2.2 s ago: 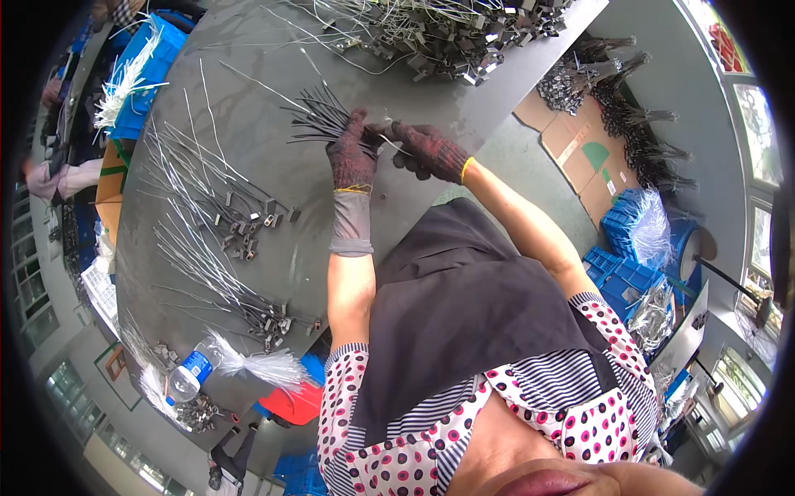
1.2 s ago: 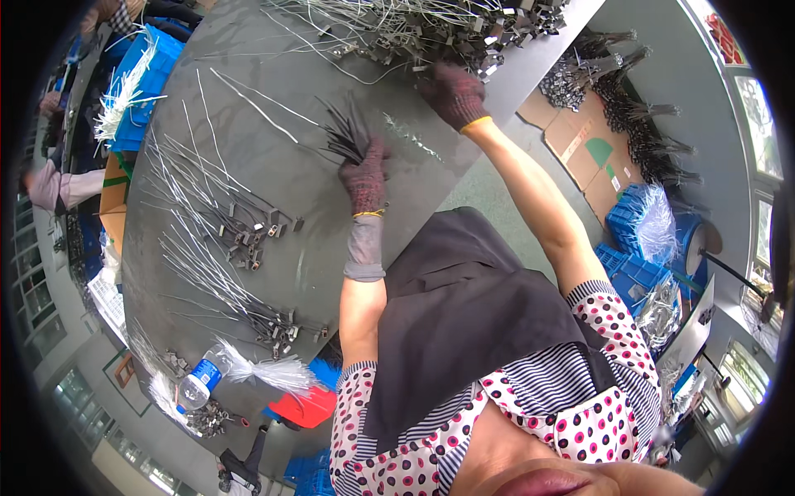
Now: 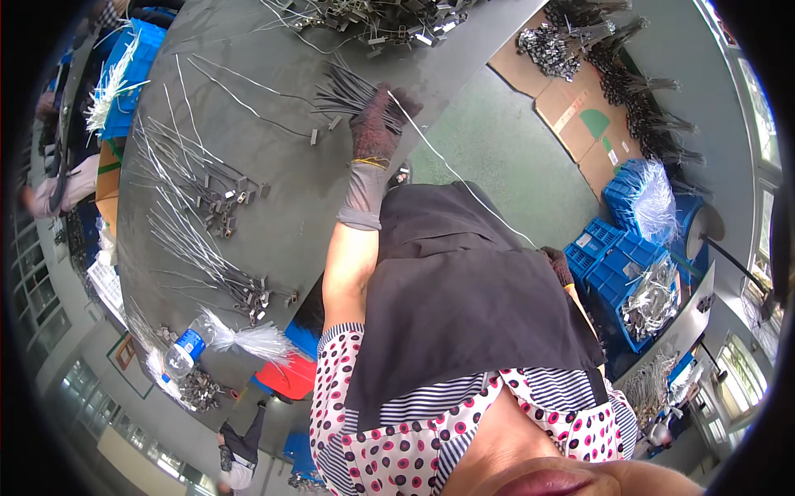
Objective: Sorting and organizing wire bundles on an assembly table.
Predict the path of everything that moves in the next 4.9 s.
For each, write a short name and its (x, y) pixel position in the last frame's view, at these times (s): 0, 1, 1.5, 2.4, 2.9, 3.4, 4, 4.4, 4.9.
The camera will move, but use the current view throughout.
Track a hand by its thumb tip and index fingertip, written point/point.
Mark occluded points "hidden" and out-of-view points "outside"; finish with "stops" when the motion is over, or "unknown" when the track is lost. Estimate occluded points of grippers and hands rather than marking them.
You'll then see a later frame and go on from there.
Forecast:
bundle of thin black sleeves: (350, 97) (387, 117) (315, 105) (233, 109) (247, 139) (293, 138) (396, 91) (332, 81) (333, 96)
wire with metal clip: (457, 176) (443, 153) (374, 125) (398, 129) (295, 83) stops
wire with metal clip: hidden hidden hidden hidden hidden hidden (441, 115) (459, 140) (425, 123)
left hand: (391, 90)/(398, 87) (429, 126)/(435, 127) (357, 98)/(363, 98) (266, 87)/(269, 90) (271, 124)/(275, 129) (319, 127)/(323, 124) (430, 95)/(437, 93) (364, 67)/(373, 66) (373, 91)/(382, 93)
right hand: (540, 253)/(538, 260) (481, 187)/(475, 180) (460, 172)/(454, 174) (497, 185)/(494, 178) (383, 43)/(390, 33) (383, 38)/(396, 33) (511, 215)/(506, 217) (530, 242)/(529, 245) (518, 211)/(519, 215)

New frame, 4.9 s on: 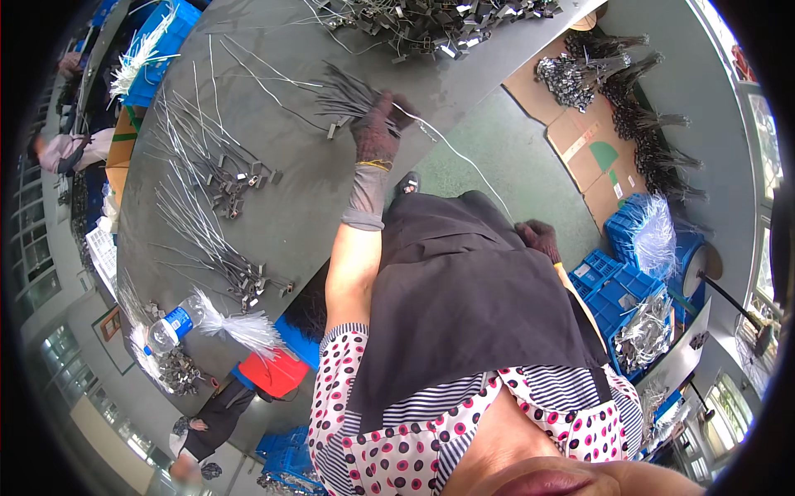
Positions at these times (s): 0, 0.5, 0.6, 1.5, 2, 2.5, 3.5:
bundle of thin black sleeves: (349, 97) (342, 88) (367, 88) (352, 108) (405, 101) (359, 83) (322, 103)
wire with metal clip: (435, 131) (367, 96) (335, 71) (316, 98) (316, 98) (316, 98) hidden
wire with metal clip: hidden hidden hidden hidden (455, 139) (469, 156) (431, 130)
left hand: (388, 96)/(396, 98) (376, 90)/(380, 99) (391, 93)/(391, 102) (384, 111)/(386, 119) (438, 105)/(442, 109) (389, 80)/(400, 88) (349, 91)/(359, 90)
right hand: (518, 226)/(519, 230) (480, 166)/(480, 177) (457, 127)/(452, 139) (421, 70)/(428, 65) (522, 249)/(519, 253) (533, 255)/(532, 260) (526, 241)/(526, 244)

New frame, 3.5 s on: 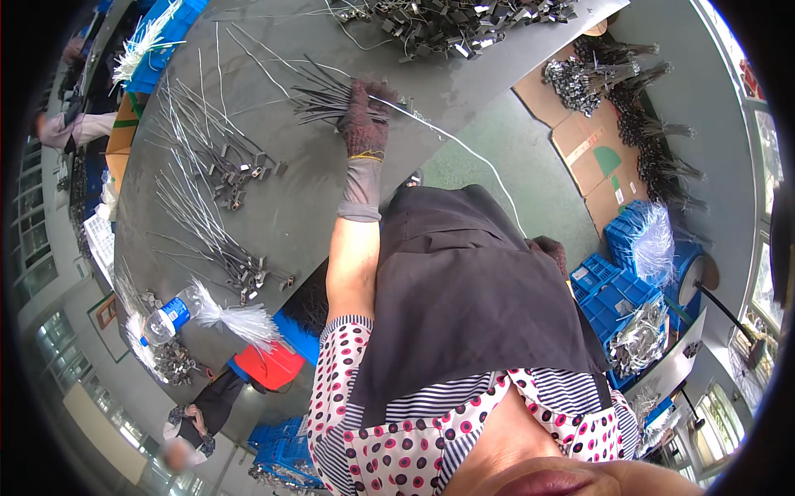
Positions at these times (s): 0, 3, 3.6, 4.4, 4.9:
bundle of thin black sleeves: (327, 99) (336, 145) (343, 194) (346, 231) (332, 229)
left hand: (354, 87)/(365, 87) (359, 161)/(373, 158) (367, 198)/(380, 204) (371, 229)/(381, 228) (365, 224)/(371, 218)
right hand: (527, 242)/(528, 245) (394, 102)/(394, 93) (427, 56)/(430, 41) (424, 35)/(417, 28) (453, 127)/(441, 111)

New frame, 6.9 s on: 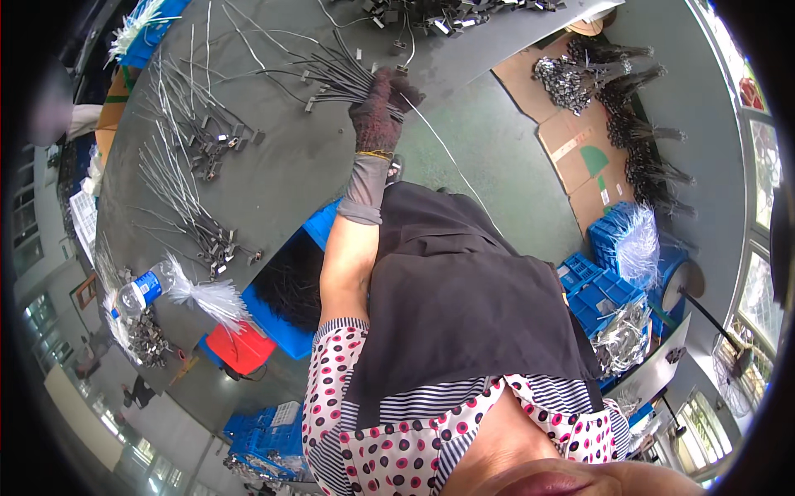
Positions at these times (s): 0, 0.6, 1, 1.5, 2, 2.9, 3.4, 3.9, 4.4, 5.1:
bundle of thin black sleeves: (345, 78) (372, 105) (287, 91) (333, 73) (291, 68) (260, 77) (276, 85) (338, 101) (381, 81) (398, 77)
wire with metal clip: (447, 151) (412, 129) (365, 112) (381, 104) (338, 78) (319, 92) (256, 76) hidden hidden hidden
wire with metal clip: hidden hidden hidden hidden hidden hidden hidden hidden (433, 37) (452, 135)
left hand: (386, 76)/(396, 78) (404, 117)/(413, 115) (319, 80)/(329, 77) (366, 76)/(375, 84) (327, 58)/(336, 63) (298, 71)/(308, 72) (316, 85)/(314, 93) (358, 114)/(363, 117) (409, 104)/(409, 107) (427, 86)/(433, 89)
right hand: (527, 267)/(527, 269) (465, 160)/(473, 174) (463, 174)/(465, 177) (434, 160)/(430, 160) (415, 142)/(406, 142) (388, 104)/(380, 120) (347, 62)/(358, 63) (413, 57)/(422, 60) (454, 83)/(453, 86) (515, 253)/(514, 258)

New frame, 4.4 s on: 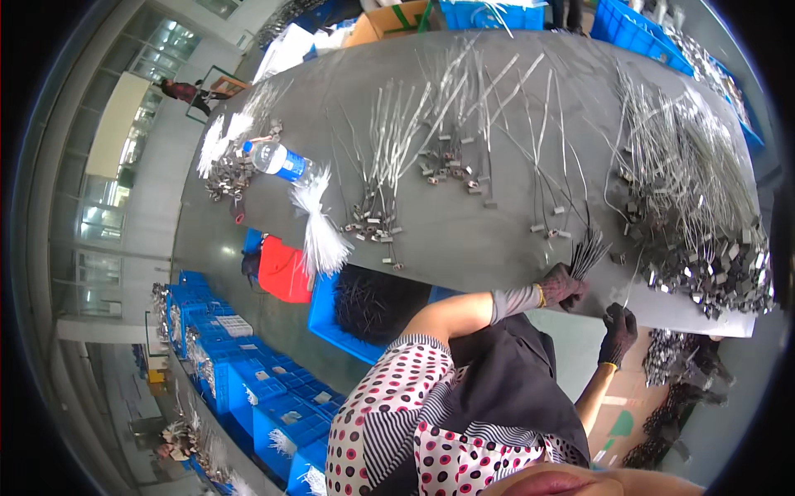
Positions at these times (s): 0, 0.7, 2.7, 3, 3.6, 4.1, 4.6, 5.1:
bundle of thin black sleeves: (585, 257) (596, 265) (583, 228) (581, 230) (573, 230) (604, 276) (579, 230) (581, 253)
wire with metal clip: (637, 263) (582, 333) (583, 189) hidden hidden hidden hidden hidden
wire with metal clip: hidden hidden hidden hidden (616, 264) (596, 319) (584, 310) (577, 292)
left hand: (584, 290)/(582, 291) (604, 290)/(603, 294) (593, 260)/(590, 261) (578, 248)/(581, 248) (579, 254)/(574, 260) (607, 302)/(606, 310) (601, 248)/(604, 259) (591, 275)/(595, 276)
right hand: (618, 305)/(615, 305) (532, 436)/(527, 437) (609, 258)/(601, 254) (608, 242)/(613, 246) (596, 312)/(597, 315) (570, 399)/(560, 401) (544, 431)/(538, 434) (563, 394)/(555, 399)

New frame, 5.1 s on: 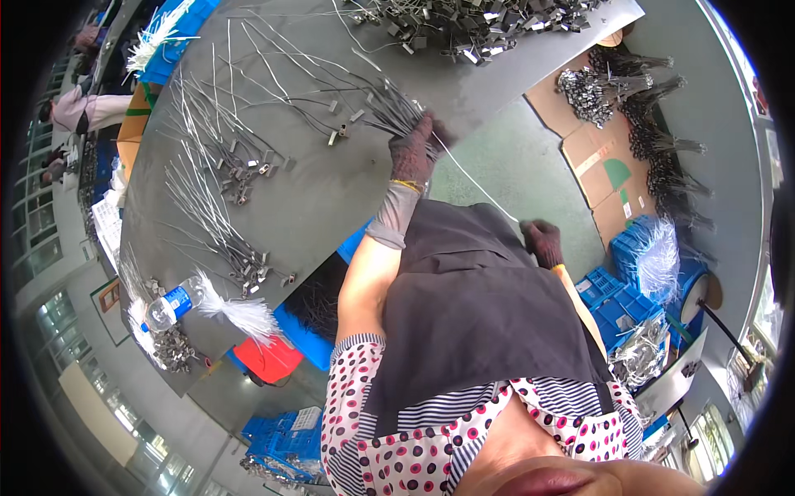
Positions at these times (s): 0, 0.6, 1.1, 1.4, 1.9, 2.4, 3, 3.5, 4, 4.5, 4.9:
bundle of thin black sleeves: (395, 112) (404, 101) (328, 90) (367, 109) (442, 113) (363, 85) (374, 122) (340, 116) (335, 92) (345, 120) (433, 120)
wire with metal clip: (437, 139) (349, 75) (317, 60) (317, 60) (317, 60) hidden hidden hidden hidden hidden hidden
wire with metal clip: hidden hidden hidden (421, 53) (468, 137) (466, 161) (398, 130) (345, 111) (314, 70) hidden hidden
wire with metal clip: hidden hidden hidden hidden hidden hidden hidden hidden hidden (445, 52) (455, 112)
left hand: (424, 117)/(430, 114) (424, 110)/(429, 116) (340, 104)/(334, 111) (397, 121)/(400, 130) (463, 132)/(467, 132) (398, 82)/(408, 81) (405, 135)/(416, 132) (364, 116)/(370, 120) (350, 102)/(352, 114) (371, 123)/(374, 129) (452, 138)/(456, 143)
right hand: (523, 222)/(523, 232) (436, 97)/(431, 114) (409, 56)/(423, 45) (437, 97)/(447, 90) (520, 260)/(522, 269) (543, 285)/(545, 290) (478, 211)/(481, 209) (426, 148)/(424, 146) (399, 57)/(399, 37) (449, 79)/(459, 69) (506, 212)/(511, 217)

